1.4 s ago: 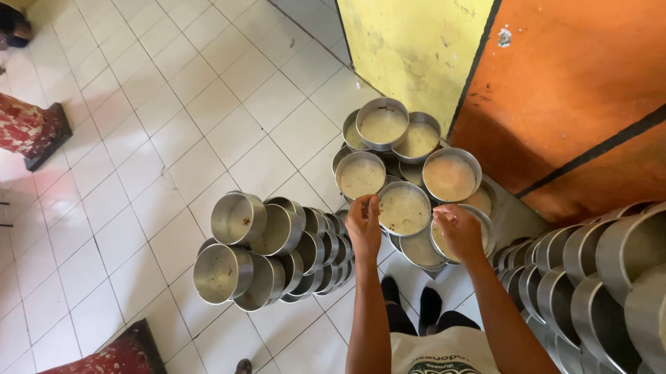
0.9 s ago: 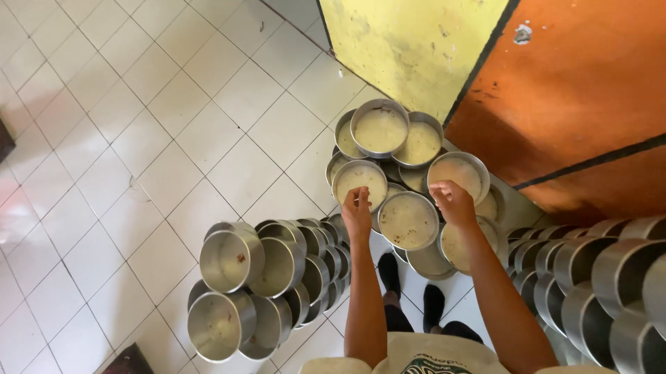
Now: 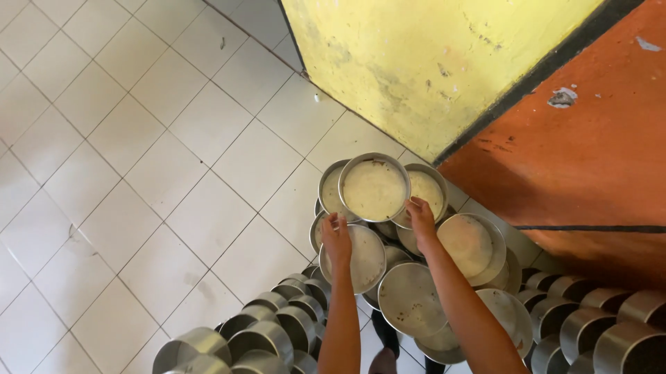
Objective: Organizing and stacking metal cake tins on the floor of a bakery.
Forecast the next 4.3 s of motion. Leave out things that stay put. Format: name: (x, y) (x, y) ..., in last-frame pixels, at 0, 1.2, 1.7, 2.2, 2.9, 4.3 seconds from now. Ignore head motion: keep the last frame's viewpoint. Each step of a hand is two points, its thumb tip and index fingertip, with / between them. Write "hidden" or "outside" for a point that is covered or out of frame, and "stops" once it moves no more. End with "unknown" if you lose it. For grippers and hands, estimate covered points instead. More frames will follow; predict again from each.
round metal cake tin with brown marks: (374, 188) (382, 206) (431, 249) (516, 313) outside outside
left hand: (342, 217)/(337, 214) (350, 218)/(346, 217) (387, 249)/(384, 247) (442, 292)/(424, 268) outside/(459, 337) outside
right hand: (407, 201)/(411, 198) (412, 224)/(412, 217) (459, 266)/(457, 260) (538, 321)/(524, 312) outside outside

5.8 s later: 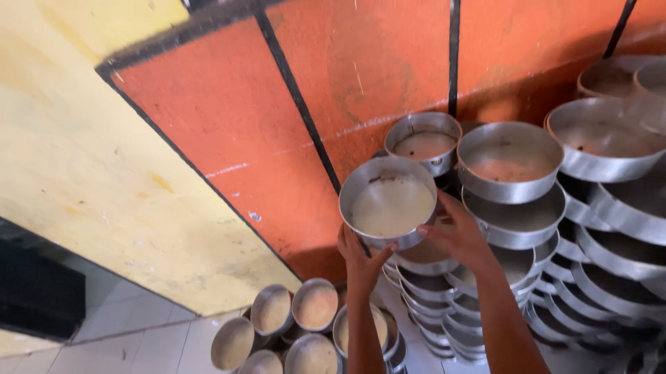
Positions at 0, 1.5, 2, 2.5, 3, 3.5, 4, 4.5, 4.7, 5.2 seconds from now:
left hand: (397, 247)/(351, 217) (376, 230)/(363, 220) (377, 235)/(364, 226) (383, 236)/(364, 224) (383, 251)/(358, 241) (342, 289)/(324, 283) (269, 358)/(260, 352) outside/(249, 371) outside outside
right hand: (421, 230)/(433, 187) (423, 202)/(433, 183) (417, 211)/(428, 184) (425, 214)/(435, 184) (442, 209)/(450, 189) (419, 228)/(423, 215) (333, 281)/(330, 276) (309, 311)/(306, 310) (309, 314)/(307, 313) (327, 325)/(329, 324)

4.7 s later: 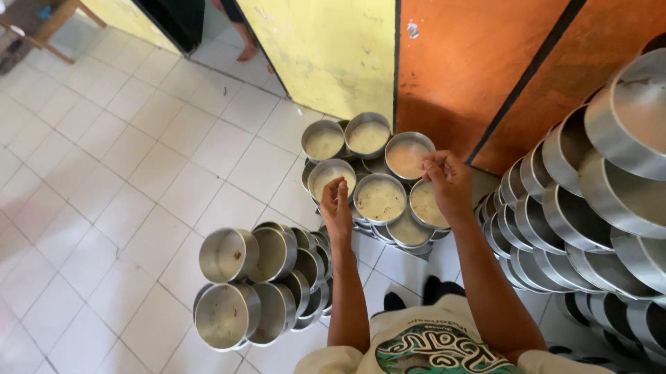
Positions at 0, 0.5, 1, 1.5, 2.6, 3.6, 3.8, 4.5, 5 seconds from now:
round metal cake tin with pale base: (410, 155) (410, 155) (410, 155) (410, 155) (430, 154) (425, 150) (425, 151) (410, 159) (407, 170)
left hand: (341, 183)/(342, 179) (340, 220)/(340, 218) (366, 241)/(364, 240) (398, 198)/(394, 196) (416, 176)/(403, 171) (392, 175)/(388, 166) (390, 174)/(385, 165) (372, 182)/(363, 170) (366, 190)/(360, 177)
right hand: (428, 163)/(425, 161) (423, 185)/(424, 185) (443, 203)/(442, 204) (469, 192)/(470, 190) (452, 171)/(455, 161) (462, 168)/(464, 162) (461, 170)/(464, 163) (449, 175)/(451, 161) (448, 184)/(450, 168)

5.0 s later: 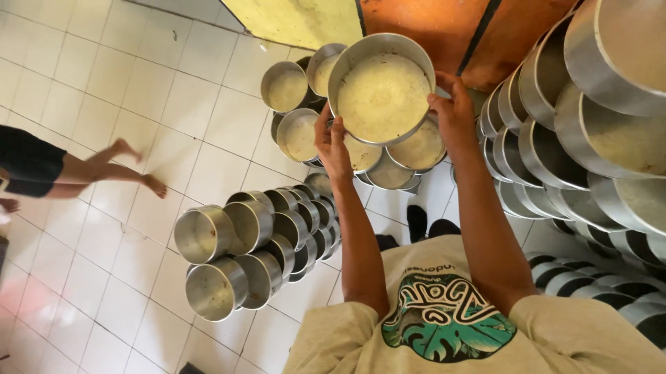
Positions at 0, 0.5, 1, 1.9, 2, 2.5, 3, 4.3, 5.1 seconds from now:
round metal cake tin with pale base: (382, 88) (394, 100) (413, 114) (465, 128) (468, 129) (540, 150) (627, 171) outside outside
left hand: (339, 119)/(330, 104) (343, 123)/(339, 109) (357, 132)/(355, 117) (401, 141)/(393, 111) (400, 144)/(397, 108) (456, 167)/(461, 113) (548, 212)/(542, 120) (638, 194)/(641, 105) (621, 199)/(624, 107)
right hand: (432, 97)/(434, 76) (445, 115)/(449, 86) (463, 137)/(470, 108) (542, 156)/(538, 128) (551, 159)/(546, 130) (631, 204)/(634, 167) outside outside outside

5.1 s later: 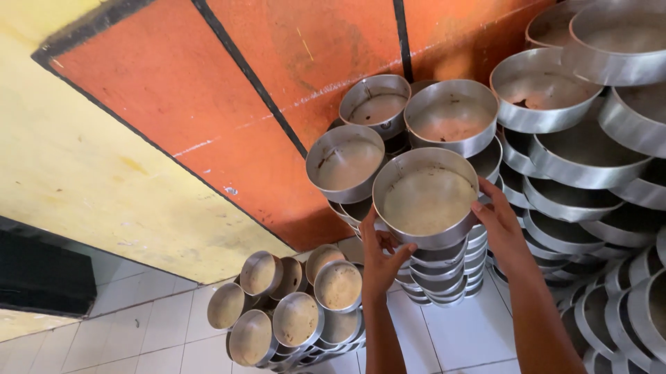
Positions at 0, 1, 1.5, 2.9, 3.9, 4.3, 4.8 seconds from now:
left hand: (416, 248)/(375, 205) (410, 234)/(377, 205) (408, 235)/(376, 210) (410, 234)/(375, 209) (408, 231)/(380, 214) (395, 235)/(373, 220) (360, 240)/(348, 232)
right hand: (476, 205)/(476, 182) (453, 224)/(476, 178) (451, 228)/(474, 183) (449, 229)/(474, 185) (449, 227)/(476, 188) (462, 222)/(487, 189) (493, 217)/(512, 202)

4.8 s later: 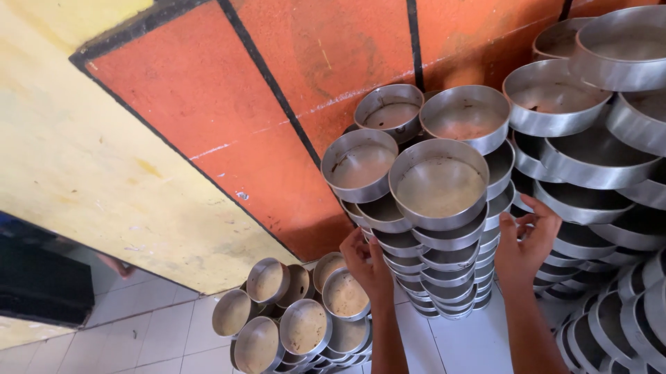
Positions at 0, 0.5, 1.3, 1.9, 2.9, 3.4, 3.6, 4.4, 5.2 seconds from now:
round metal cake tin with speckled base: (347, 294) (347, 294) (347, 294) (347, 294) (356, 276) (358, 272) (354, 272) (321, 274) (306, 265)
left hand: (373, 239)/(361, 231) (305, 265)/(294, 260) (255, 340)/(253, 338) (334, 349)/(335, 347) (370, 308)/(367, 309) (371, 307)/(363, 305) (366, 306)/(359, 304) (329, 303)/(321, 301) (301, 286)/(291, 278)
right hand: (503, 216)/(522, 200) (427, 232)/(440, 222) (325, 282)/(322, 270) (396, 314)/(402, 301) (394, 284)/(399, 280) (396, 282)/(400, 277) (392, 283)/(398, 279) (358, 275)/(364, 265) (339, 253)/(339, 245)

